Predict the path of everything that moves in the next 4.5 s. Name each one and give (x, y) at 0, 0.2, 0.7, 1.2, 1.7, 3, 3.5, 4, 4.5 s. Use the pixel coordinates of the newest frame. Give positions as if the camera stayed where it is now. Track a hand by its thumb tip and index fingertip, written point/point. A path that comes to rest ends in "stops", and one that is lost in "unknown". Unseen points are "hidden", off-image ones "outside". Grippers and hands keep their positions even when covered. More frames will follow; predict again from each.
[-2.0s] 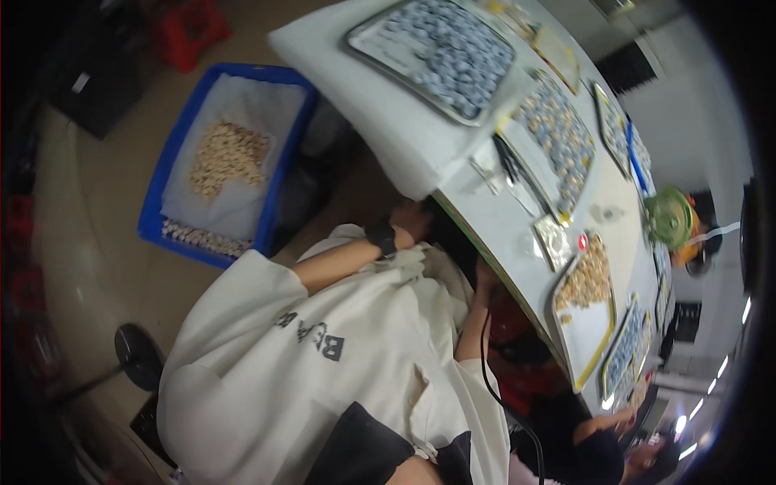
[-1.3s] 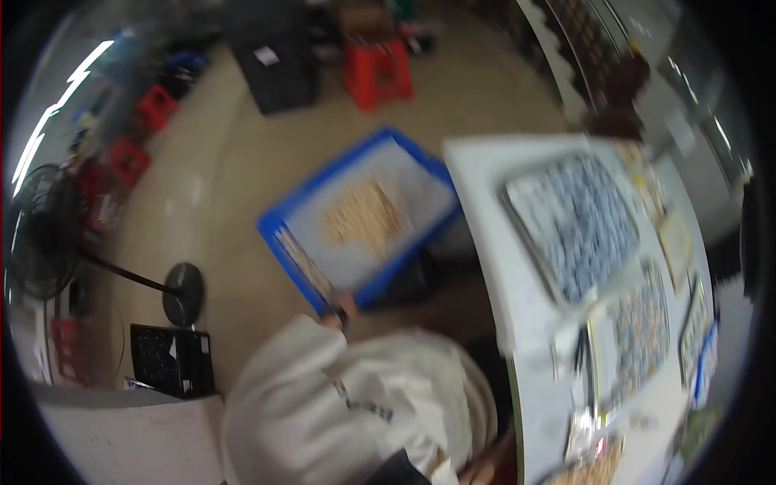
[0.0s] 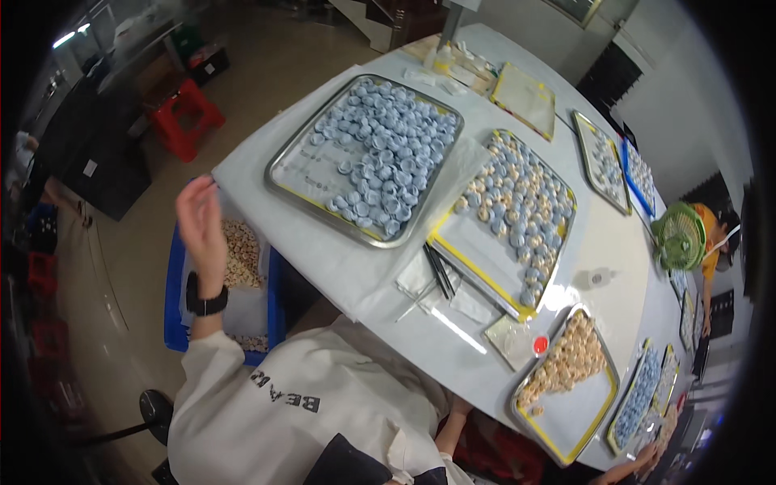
handful of blue doll hair shells: hidden hidden hidden (331, 192) (318, 196) (467, 324) (467, 329) (476, 318) (464, 324)
cream doll head: hidden (534, 404) (534, 404) (536, 405) (558, 418) (489, 367) (486, 343) (546, 350) (538, 347)
left hand: (228, 203)/(214, 182) (333, 196)/(330, 169) (349, 188)/(339, 181) (343, 193)/(332, 182) (336, 192)/(326, 196) (473, 295)/(471, 314) (482, 341)/(464, 351) (479, 323)/(481, 324) (474, 351)/(466, 336)
right hand: (455, 366)/(463, 358) (438, 394)/(443, 385) outside (528, 406)/(540, 403) (554, 418)/(558, 410) (470, 373)/(490, 353) (469, 356)/(499, 331) (542, 359)/(555, 346) (536, 353)/(545, 342)

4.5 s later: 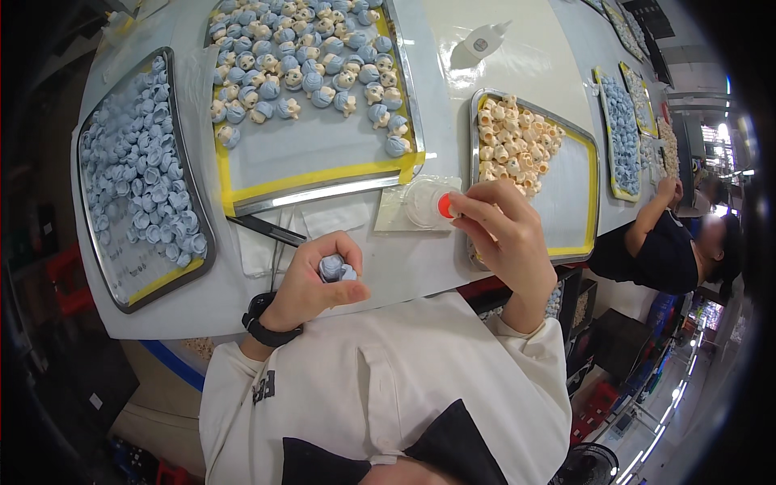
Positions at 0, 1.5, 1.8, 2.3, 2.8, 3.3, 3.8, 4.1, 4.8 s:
handful of blue doll hair shells: (338, 269) (342, 281) (349, 291) (357, 297) hidden hidden hidden (343, 274) (356, 274)
blue doll hair shell: (331, 267) (362, 276) (371, 292) (375, 300) (368, 273) (355, 266) (335, 166) stops
cream doll head: (456, 209) (466, 215) (417, 287) (389, 303) (377, 284) (366, 266) (335, 157) stops
cream doll head: hidden hidden hidden hidden hidden hidden hidden (531, 205) (415, 271)
left hand: (371, 295)/(355, 273) (390, 289)/(357, 281) (399, 324)/(355, 291) (403, 339)/(366, 303) (382, 283)/(374, 290) (368, 274)/(354, 282) (334, 235)/(327, 240) (351, 250)/(376, 257) (374, 279)/(391, 273)
right hand: (458, 218)/(459, 203) (454, 223)/(473, 202) (412, 296)/(420, 265) (396, 314)/(383, 291) (370, 292)/(369, 253) (368, 302)/(369, 250) (529, 213)/(540, 187) (527, 209)/(534, 191) (413, 296)/(421, 273)

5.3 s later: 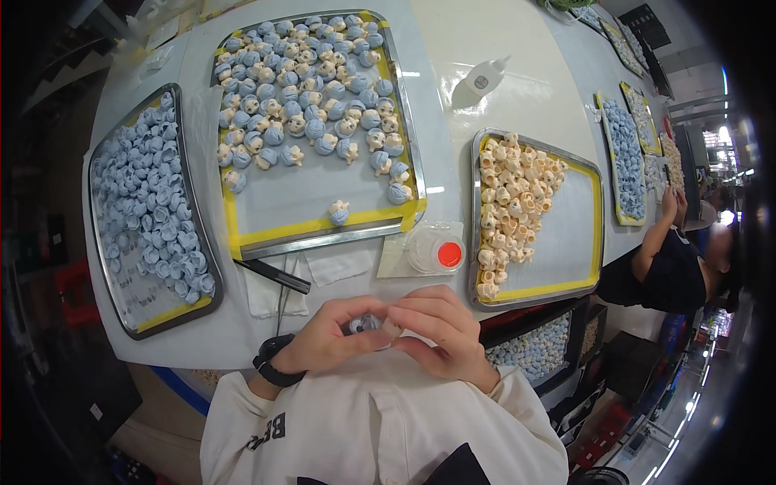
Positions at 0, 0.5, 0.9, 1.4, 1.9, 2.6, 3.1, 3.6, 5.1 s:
handful of blue doll hair shells: (360, 325) (356, 323) (345, 308) (349, 329) (347, 310) (341, 321) (340, 315) (328, 321) (358, 344)
blue doll hair shell: hidden (365, 314) (370, 305) (377, 301) (379, 305) (389, 313) (381, 314) (360, 328) (379, 327)
cream doll head: (392, 327) (477, 281) (467, 255) (454, 256) (458, 255) (408, 316) (389, 320) (372, 333) (407, 326)
left hand: (387, 337)/(397, 316) (367, 302)/(397, 306) (375, 316)/(383, 299) (361, 299)/(376, 287) (367, 314)/(390, 286) (383, 334)/(382, 297) (379, 328)/(371, 316) (364, 338)/(351, 327) (365, 322)/(386, 311)
right hand: (390, 344)/(387, 315) (463, 300)/(477, 278) (468, 263)/(468, 246) (460, 263)/(455, 248) (461, 263)/(460, 246) (406, 331)/(414, 302) (377, 330)/(379, 294) (370, 347)/(371, 311) (397, 346)/(403, 317)

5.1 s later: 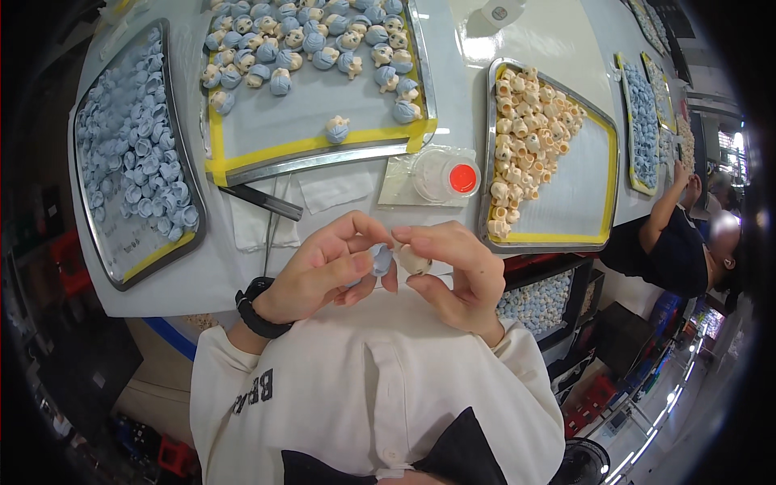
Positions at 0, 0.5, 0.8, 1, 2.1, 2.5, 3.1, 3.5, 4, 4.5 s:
handful of blue doll hair shells: (354, 279) (349, 276) hidden hidden hidden hidden (337, 247) (334, 249) (335, 250) (331, 257)
blue doll hair shell: (380, 259) (366, 267) (362, 253) (358, 242) (360, 245) (353, 243) (374, 239) (372, 238) (369, 234) (367, 261)
cream doll head: (412, 258) (507, 196) (472, 187) (467, 185) (468, 182) (475, 185) (402, 257) (390, 246) (386, 240) (385, 268)
left hand: (364, 252)/(388, 241) (359, 243)/(376, 252) (352, 227)/(371, 243) (351, 227)/(372, 228) (353, 246)/(375, 231) (335, 235)/(357, 231) (362, 233)/(372, 226) (361, 241)/(365, 227) (371, 252)/(364, 221) (356, 253)/(355, 251)
right hand: (399, 283)/(408, 246) (502, 210)/(521, 180) (481, 196)/(480, 176) (477, 196)/(472, 176) (480, 196)/(473, 177) (480, 199)/(484, 181) (404, 271)/(415, 245) (395, 264)/(399, 235) (389, 258)/(394, 225) (368, 278)/(373, 230)

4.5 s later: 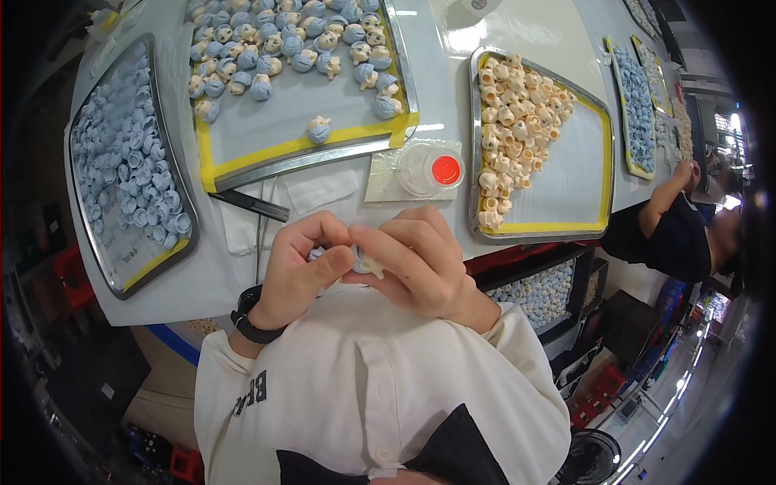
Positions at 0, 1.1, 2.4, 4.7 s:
handful of blue doll hair shells: (316, 255) hidden (245, 235) (249, 224)
blue doll hair shell: (359, 258) (321, 96) stops
cream doll head: (373, 264) hidden (324, 87) (324, 87)
metal tweezers: (259, 233) (259, 233) (448, 299) (517, 204)
left hand: (339, 249)/(342, 248) (244, 117)/(258, 112) (256, 221)/(265, 213) (263, 214)/(270, 203)
right hand: (355, 274)/(354, 225) (296, 271)/(262, 245) (409, 285)/(416, 276) (471, 185)/(492, 181)

